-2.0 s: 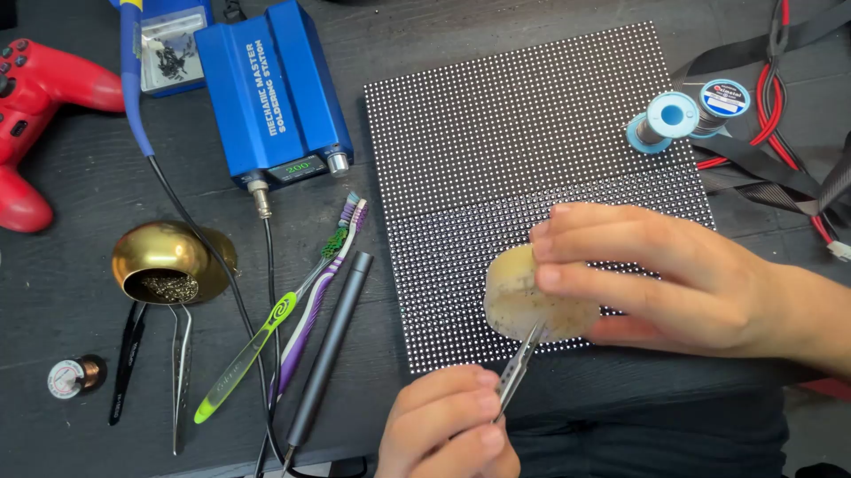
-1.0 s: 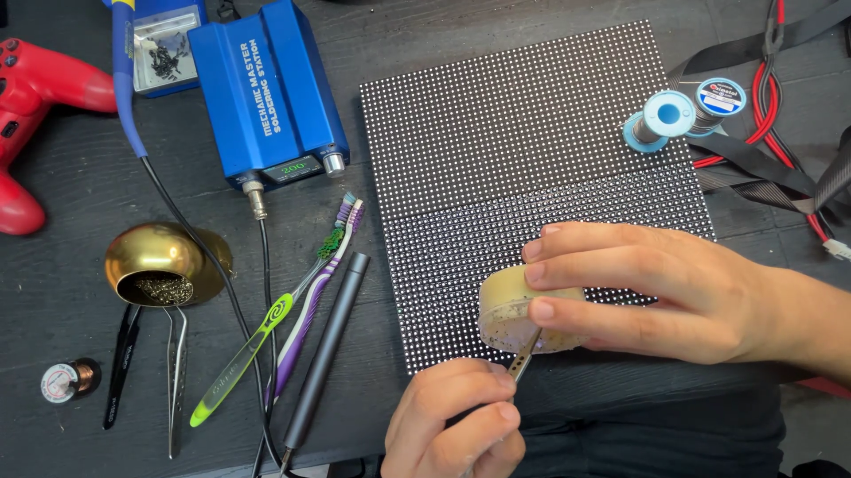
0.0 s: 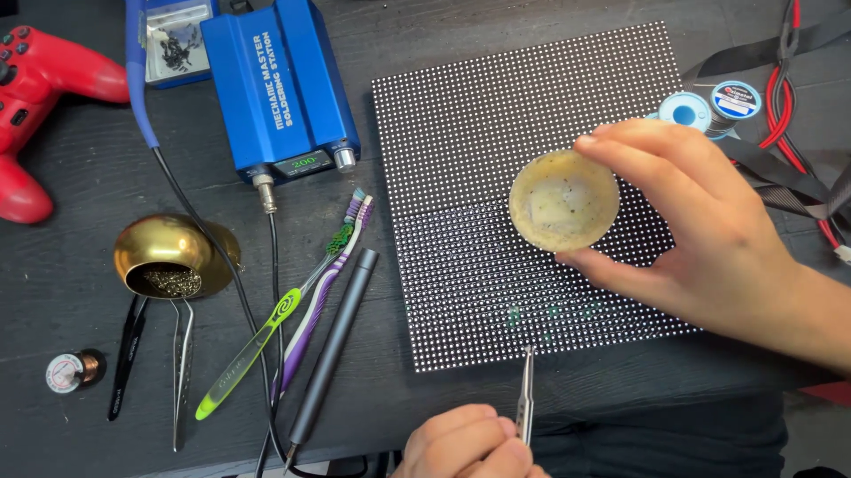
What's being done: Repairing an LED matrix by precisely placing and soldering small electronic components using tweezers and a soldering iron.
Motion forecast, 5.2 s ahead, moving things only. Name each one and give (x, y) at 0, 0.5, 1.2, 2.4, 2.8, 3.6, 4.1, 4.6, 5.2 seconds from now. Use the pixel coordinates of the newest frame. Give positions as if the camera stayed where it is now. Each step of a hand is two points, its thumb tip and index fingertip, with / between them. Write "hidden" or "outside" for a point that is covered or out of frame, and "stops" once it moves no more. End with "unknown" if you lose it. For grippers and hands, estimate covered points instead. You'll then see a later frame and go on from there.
small round yellowish flux tub: (564, 200) (572, 172) (572, 172) (572, 172) (545, 290) (540, 318) (544, 321) (546, 302) (582, 172)
straight silver tweezers with perforated grip: (525, 409) (519, 389) (524, 380) (510, 388) (520, 392) (529, 381) (530, 382) (516, 397) (516, 387)
left hand: (538, 457)/(530, 450) (530, 425)/(530, 416) (536, 404)/(546, 406) (512, 444)/(519, 436) (513, 446)/(504, 448) (525, 425)/(524, 423) (525, 432)/(522, 422) (513, 443)/(501, 448) (528, 436)/(527, 421)
right hand: (564, 251)/(585, 143) (583, 236)/(595, 156) (584, 374)/(564, 344) (575, 235)/(616, 121) (599, 328)/(579, 276) (580, 332)/(576, 326) (586, 334)/(582, 328) (614, 339)/(583, 301) (579, 233)/(616, 127)

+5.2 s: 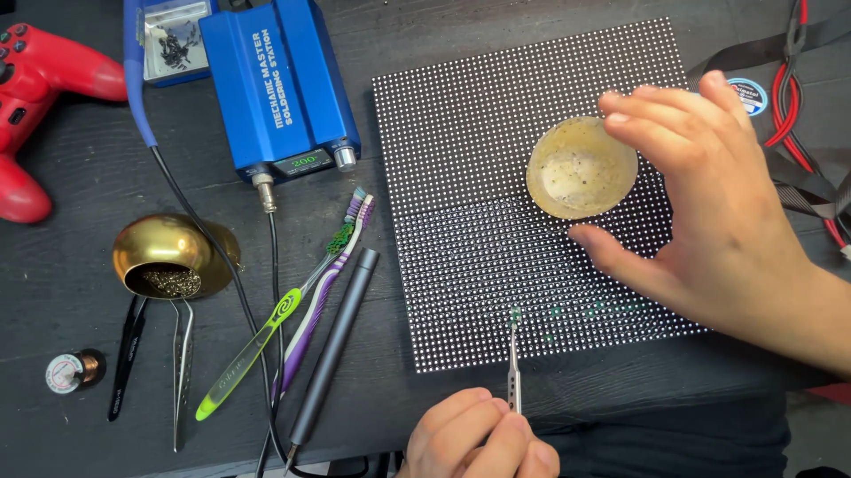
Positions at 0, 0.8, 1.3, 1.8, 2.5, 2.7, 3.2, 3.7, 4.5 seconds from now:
small round yellowish flux tub: (582, 169) (582, 169) (582, 169) (582, 169) (582, 169) (576, 199) (544, 322) stops
straight silver tweezers with perforated grip: (515, 388) (520, 381) (521, 382) (513, 396) (505, 383) (507, 383) (530, 384) stops
left hand: (527, 437)/(526, 422) (539, 424)/(549, 426) (543, 423)/(550, 427) (526, 452)/(522, 442) (515, 437)/(508, 446) (509, 420)/(502, 445) (525, 421)/(522, 436) (527, 423)/(529, 438) (531, 417)/(528, 431)
right hand: (579, 232)/(617, 124) (583, 388)/(574, 340) (596, 421)/(566, 357) (604, 405)/(582, 348) (579, 242)/(614, 123) (575, 243)/(608, 145) (577, 341)/(562, 330) (574, 344)/(557, 337) (572, 343)/(557, 338)

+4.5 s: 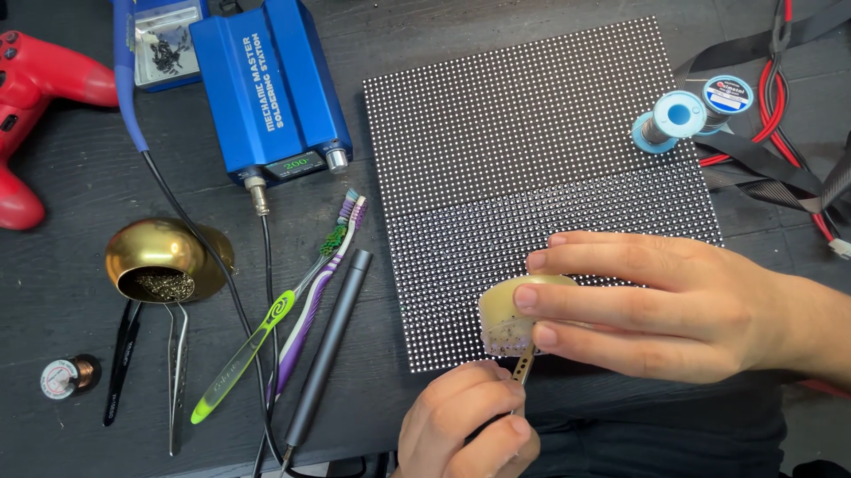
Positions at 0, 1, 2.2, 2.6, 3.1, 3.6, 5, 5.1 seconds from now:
small round yellowish flux tub: (531, 316) (531, 312) (566, 169) stops
straight silver tweezers with perforated grip: (520, 372) (512, 389) (504, 385) (506, 383) (502, 398) (506, 409) (482, 369) (480, 368)
left hand: (517, 408)/(515, 422) (506, 422)/(509, 445) (515, 442)/(525, 435) (519, 430)/(529, 428) (511, 450)/(504, 434) (506, 432)/(509, 447) (462, 397)/(442, 420) (459, 393)/(440, 416)
right hand: (557, 335)/(541, 329) (560, 329)/(544, 318) (572, 379)/(553, 338) (570, 397)/(550, 360) (571, 396)/(548, 356) (591, 364)/(582, 309) (591, 352)/(538, 297) (591, 352)/(537, 296)

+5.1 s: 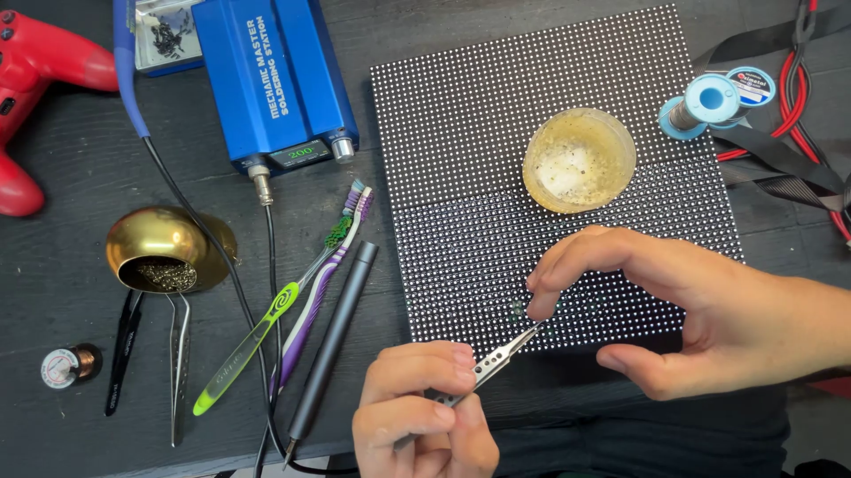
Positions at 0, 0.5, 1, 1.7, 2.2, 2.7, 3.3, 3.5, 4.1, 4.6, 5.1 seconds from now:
straight silver tweezers with perforated grip: (487, 366) (485, 363) (522, 390) (519, 384) (524, 378) stops
left hand: (464, 392)/(444, 416) (464, 390)/(439, 412) (519, 428)/(520, 448) (534, 420)/(528, 440) (539, 413)/(534, 433) (540, 412)/(533, 434) (541, 412)/(541, 437) (546, 414)/(550, 442) (546, 413)/(556, 435) (542, 420)/(526, 453) (543, 413)/(553, 438)
right hand: (602, 352)/(546, 293) (604, 354)/(547, 295) (602, 354)/(563, 294) (587, 363)/(562, 323) (578, 365)/(559, 330) (580, 375)/(557, 338) (580, 379)/(557, 343) (579, 379)/(558, 343) (576, 384)/(554, 350) (581, 374)/(564, 340) (579, 367)/(567, 338)

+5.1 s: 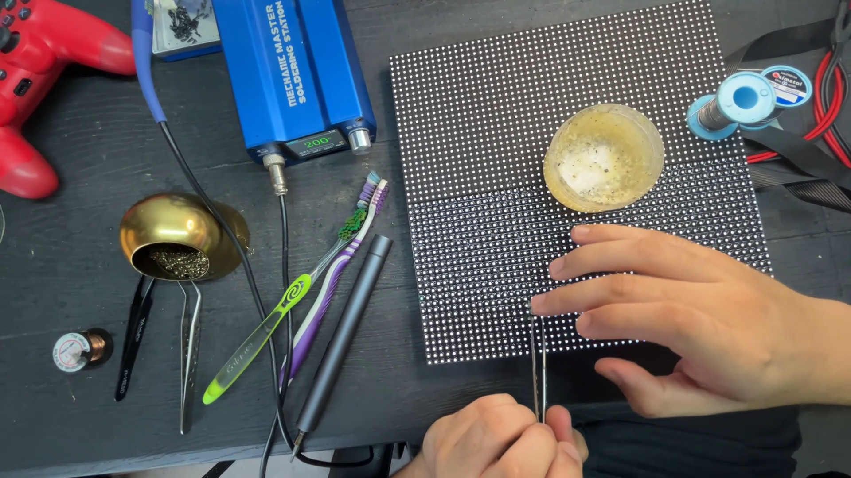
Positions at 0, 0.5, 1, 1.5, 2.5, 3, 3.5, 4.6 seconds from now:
small round yellowish flux tub: (604, 158) (604, 158) (604, 158) (604, 158) (577, 248) (559, 309) (556, 315) (556, 308)
straight silver tweezers with perforated grip: (540, 377) (540, 376) (553, 375) (564, 395) (544, 380) (548, 374) stops
left hand: (557, 412)/(566, 438) (558, 409)/(570, 433) (592, 399)/(597, 424) (611, 437)/(584, 441) (527, 417)/(506, 447) (530, 402)/(537, 418) (537, 399)/(537, 418) (527, 399)/(528, 415)
right hand: (597, 367)/(585, 336) (589, 373)/(561, 334) (587, 387)/(559, 339) (592, 373)/(555, 333) (607, 303)/(622, 232) (607, 343)/(596, 344) (607, 348)/(604, 354) (600, 338)/(607, 336)

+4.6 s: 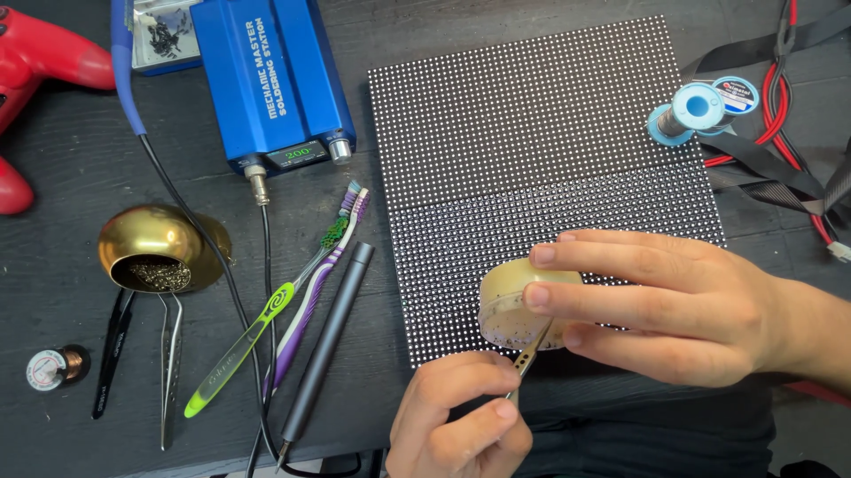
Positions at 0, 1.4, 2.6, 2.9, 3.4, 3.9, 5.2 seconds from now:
small round yellowish flux tub: (532, 304) (533, 303) (576, 182) (576, 174) (576, 174) (576, 174) (564, 219)
straight silver tweezers with perforated grip: (521, 364) (521, 370) (514, 391) (505, 384) (512, 379) (514, 378) (504, 372)
left hand: (507, 392)/(507, 406) (504, 393)/(509, 414) (511, 433)/(507, 459) (511, 433)/(528, 448) (519, 422)/(531, 424) (523, 421)/(534, 424) (493, 416)/(489, 438)
right hand: (573, 331)/(580, 329) (577, 327)/(578, 325) (582, 235)/(607, 159) (580, 233)/(605, 147) (583, 381)/(547, 328) (579, 395)/(531, 342) (575, 276)/(597, 168)

